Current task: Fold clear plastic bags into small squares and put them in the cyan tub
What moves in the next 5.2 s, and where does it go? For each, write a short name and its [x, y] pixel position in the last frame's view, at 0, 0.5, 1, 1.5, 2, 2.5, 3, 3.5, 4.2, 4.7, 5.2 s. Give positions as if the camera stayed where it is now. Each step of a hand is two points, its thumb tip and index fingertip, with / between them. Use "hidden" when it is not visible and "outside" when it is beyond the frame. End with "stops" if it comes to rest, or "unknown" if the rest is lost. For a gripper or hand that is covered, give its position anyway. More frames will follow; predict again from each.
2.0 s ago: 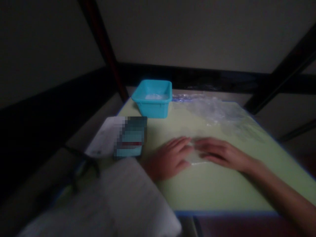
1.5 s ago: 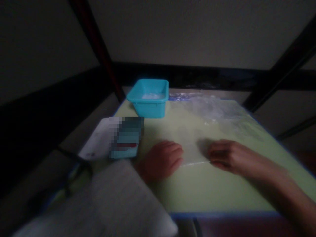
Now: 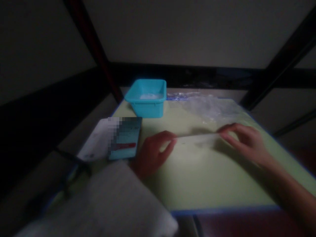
clear plastic bag: [197, 140] [210, 165] [187, 148] [187, 151] [188, 150] [188, 150] [188, 150] [190, 150] [189, 151] [190, 149] [189, 147]
left hand: [174, 141]/[177, 141] [177, 143]/[174, 145] [171, 136]/[167, 139] [164, 133]/[164, 131] [166, 136]/[168, 136] [165, 136]/[168, 139] [166, 136]/[168, 139] [166, 137]/[169, 140] [167, 137]/[169, 140] [169, 138]/[172, 131] [170, 140]/[173, 128]
right hand: [221, 137]/[219, 137] [237, 137]/[240, 140] [204, 135]/[206, 137] [203, 150]/[203, 145] [209, 145]/[210, 143] [212, 155]/[213, 158] [208, 153]/[210, 146] [213, 151]/[218, 149] [211, 141]/[203, 137] [212, 139]/[203, 132] [212, 139]/[204, 133]

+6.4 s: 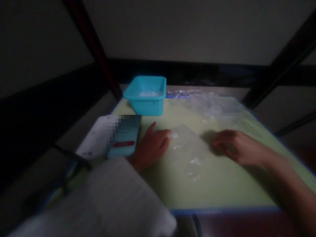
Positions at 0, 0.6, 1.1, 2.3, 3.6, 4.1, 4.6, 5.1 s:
clear plastic bag: [189, 150] [186, 156] [185, 156] [191, 149] [188, 146] stops
left hand: [168, 139]/[173, 137] [164, 133]/[168, 135] [165, 134]/[168, 136] [202, 160]/[192, 133] [177, 139]/[179, 130] [178, 140]/[183, 140] [177, 140]/[181, 140] [178, 140]/[181, 141]
right hand: [223, 149]/[214, 150] [229, 171]/[216, 175] [208, 170]/[196, 132] [189, 162]/[183, 133] [221, 174]/[210, 171] [225, 173]/[208, 167] [217, 163]/[206, 158] [212, 154]/[201, 150]

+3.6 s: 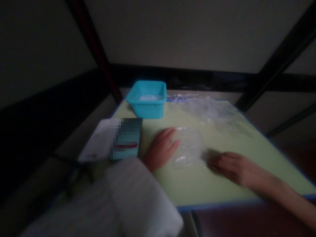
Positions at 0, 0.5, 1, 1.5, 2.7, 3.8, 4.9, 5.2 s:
clear plastic bag: [188, 147] [188, 147] [188, 147] [186, 146] [187, 139] stops
left hand: [177, 140]/[179, 132] [179, 142]/[183, 141] [177, 142]/[181, 142] [178, 141]/[181, 143] [168, 137]/[169, 137] [167, 143]/[169, 135] [167, 145]/[170, 141] [168, 144]/[171, 142]
right hand: [219, 172]/[209, 170] [222, 170]/[207, 166] [215, 162]/[205, 158] [210, 154]/[200, 150] [201, 138]/[211, 144] [201, 138]/[200, 132] [203, 139]/[200, 132] [204, 140]/[200, 132]

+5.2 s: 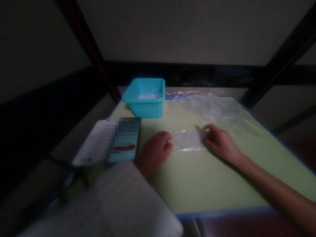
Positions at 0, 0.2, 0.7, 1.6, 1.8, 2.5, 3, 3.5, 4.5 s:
left hand: [168, 145]/[171, 143] [169, 145]/[172, 144] [170, 148]/[177, 150] [196, 173]/[201, 149] [196, 177]/[200, 151] [195, 183]/[201, 156] unknown
right hand: [206, 140]/[202, 132] [207, 140]/[203, 132] [208, 136]/[204, 131] [212, 162]/[201, 154] [211, 161]/[200, 154] [211, 159]/[201, 155] [213, 158]/[202, 149] [212, 161]/[202, 154] [210, 162]/[200, 152]

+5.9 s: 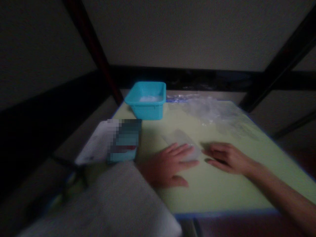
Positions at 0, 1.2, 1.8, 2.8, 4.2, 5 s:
left hand: [189, 189]/[199, 164] [172, 147]/[173, 134] [181, 165]/[176, 141] [182, 167]/[186, 158] [176, 147]/[177, 151] [174, 143]/[170, 141]
right hand: [209, 163]/[202, 155] [205, 154]/[205, 155] [199, 159]/[203, 163] [200, 157]/[196, 158] [194, 137]/[193, 131] [184, 164]/[179, 139]

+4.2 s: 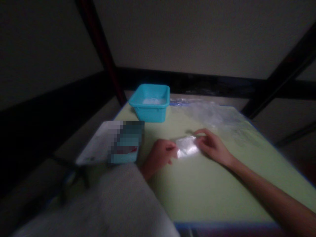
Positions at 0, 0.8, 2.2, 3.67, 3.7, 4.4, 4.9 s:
left hand: [177, 151]/[178, 155] [175, 147]/[172, 144] [189, 178]/[183, 148] [190, 179]/[187, 151] [190, 179]/[187, 151] [183, 166]/[181, 146] [181, 164]/[182, 147]
right hand: [196, 142]/[195, 136] [185, 169]/[181, 143] [183, 171]/[181, 144] [187, 167]/[182, 143] [188, 167]/[183, 143] [195, 154]/[191, 155] [195, 155]/[190, 153]

